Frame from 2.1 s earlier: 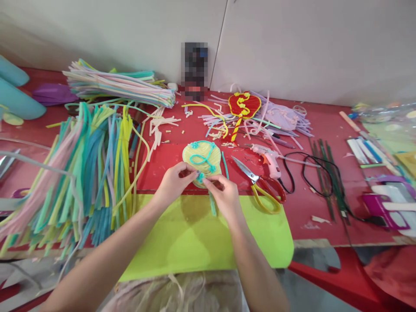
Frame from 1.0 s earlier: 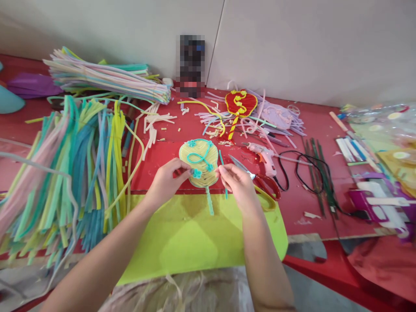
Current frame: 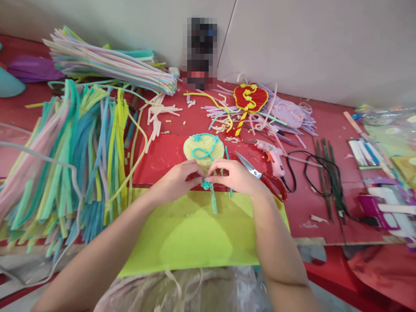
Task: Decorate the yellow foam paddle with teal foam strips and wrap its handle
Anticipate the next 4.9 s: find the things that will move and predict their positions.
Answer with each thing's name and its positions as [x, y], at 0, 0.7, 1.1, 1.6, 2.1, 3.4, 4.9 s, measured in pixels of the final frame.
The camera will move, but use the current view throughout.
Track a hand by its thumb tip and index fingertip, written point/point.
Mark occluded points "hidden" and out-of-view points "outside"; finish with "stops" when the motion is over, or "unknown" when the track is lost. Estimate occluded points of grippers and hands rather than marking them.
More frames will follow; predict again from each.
small teal pipe-cleaner flower: [206, 184] [204, 176] [203, 172] [202, 171] [203, 169] [205, 171] [209, 200]
left hand: [203, 178]/[204, 180] [202, 172]/[205, 174] [200, 168]/[201, 171] [198, 165]/[201, 168] [201, 168]/[200, 168] [202, 169]/[203, 169] [197, 196]/[202, 204]
right hand: [207, 179]/[208, 179] [207, 172]/[209, 173] [207, 168]/[208, 170] [207, 165]/[207, 168] [208, 165]/[208, 167] [208, 165]/[208, 167] [226, 193]/[218, 196]

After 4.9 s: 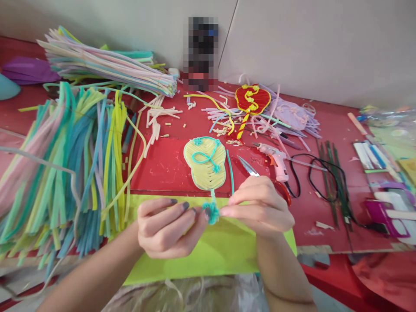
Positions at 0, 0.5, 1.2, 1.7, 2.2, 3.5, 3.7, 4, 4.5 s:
small teal pipe-cleaner flower: [211, 213] [211, 217] [211, 214] [204, 177] [205, 180] [203, 176] [204, 177] stops
right hand: [230, 207]/[221, 211] [231, 209]/[221, 212] [217, 206]/[212, 202] [210, 180]/[211, 181] [210, 182]/[209, 181] [220, 172]/[217, 172] [223, 169]/[224, 173] [214, 176]/[212, 177] [211, 175]/[212, 178]

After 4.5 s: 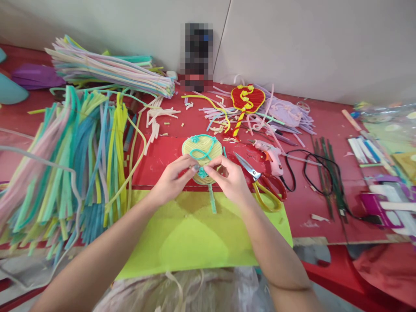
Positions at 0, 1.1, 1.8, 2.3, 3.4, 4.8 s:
small teal pipe-cleaner flower: [202, 172] [199, 162] [200, 163] [200, 167] [198, 164] [201, 173]
left hand: [199, 169]/[200, 173] [196, 165]/[197, 165] [198, 166]/[198, 168] [196, 167]/[197, 167] [194, 166]/[195, 166] [186, 170]/[188, 170]

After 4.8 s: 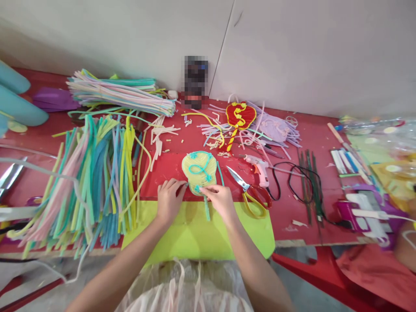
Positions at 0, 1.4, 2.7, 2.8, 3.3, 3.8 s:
small teal pipe-cleaner flower: [198, 188] [206, 191] [202, 187] stops
left hand: [185, 185]/[187, 184] [193, 181]/[194, 173] [194, 182]/[195, 172] [199, 187]/[199, 175] [200, 188]/[198, 179] [193, 183]/[196, 176]
right hand: [202, 188]/[202, 191] [210, 192]/[209, 193] [207, 188]/[206, 191] stops

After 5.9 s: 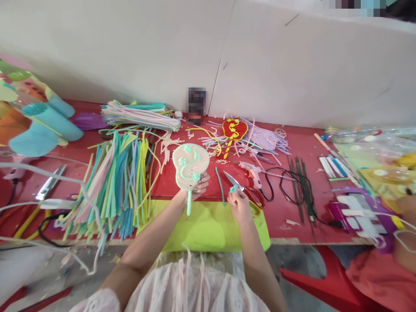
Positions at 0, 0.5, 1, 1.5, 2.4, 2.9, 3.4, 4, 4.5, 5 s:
yellow paddle with teal decorations: [190, 166] [204, 166] [199, 164] stops
small teal pipe-cleaner flower: [233, 189] [231, 188] [220, 186] [221, 187] [201, 182] [197, 181] [195, 179] [199, 177] [198, 175] [199, 178]
left hand: [201, 173]/[201, 175] [193, 168]/[194, 167] [188, 167]/[195, 164] [180, 166]/[193, 164] [181, 167]/[193, 163] [182, 167]/[194, 163] [182, 168]/[195, 165] [188, 169]/[197, 165] [190, 171]/[200, 169] [188, 170]/[196, 166]
right hand: [233, 190]/[236, 201] [231, 189]/[234, 200] [222, 188]/[225, 196] [223, 188]/[225, 196] [205, 183]/[204, 187] [201, 182]/[200, 184] [199, 182]/[198, 184] [202, 180]/[201, 184] stops

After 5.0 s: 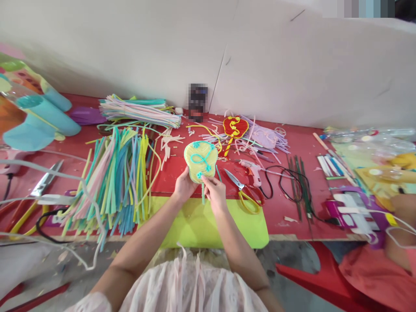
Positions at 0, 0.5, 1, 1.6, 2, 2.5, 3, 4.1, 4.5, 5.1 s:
yellow paddle with teal decorations: [201, 160] [204, 161] [205, 162] [200, 160] [204, 168] stops
small teal pipe-cleaner flower: [200, 175] [198, 178] [198, 177] [201, 177] [204, 175] [204, 180] [201, 180] [202, 186] stops
left hand: [189, 167]/[197, 163] [191, 166]/[199, 164] [194, 169]/[201, 168] [192, 169]/[196, 162] [199, 174]/[200, 169] [201, 179]/[204, 177] [199, 178]/[199, 178] [205, 183]/[205, 182] [204, 181]/[203, 181] [204, 179]/[203, 180]
right hand: [204, 176]/[203, 181] [203, 178]/[201, 181] [203, 178]/[201, 181] [205, 179]/[203, 183] [209, 178]/[206, 180] [207, 180]/[206, 182] [206, 181]/[204, 181] [206, 186]/[205, 187] stops

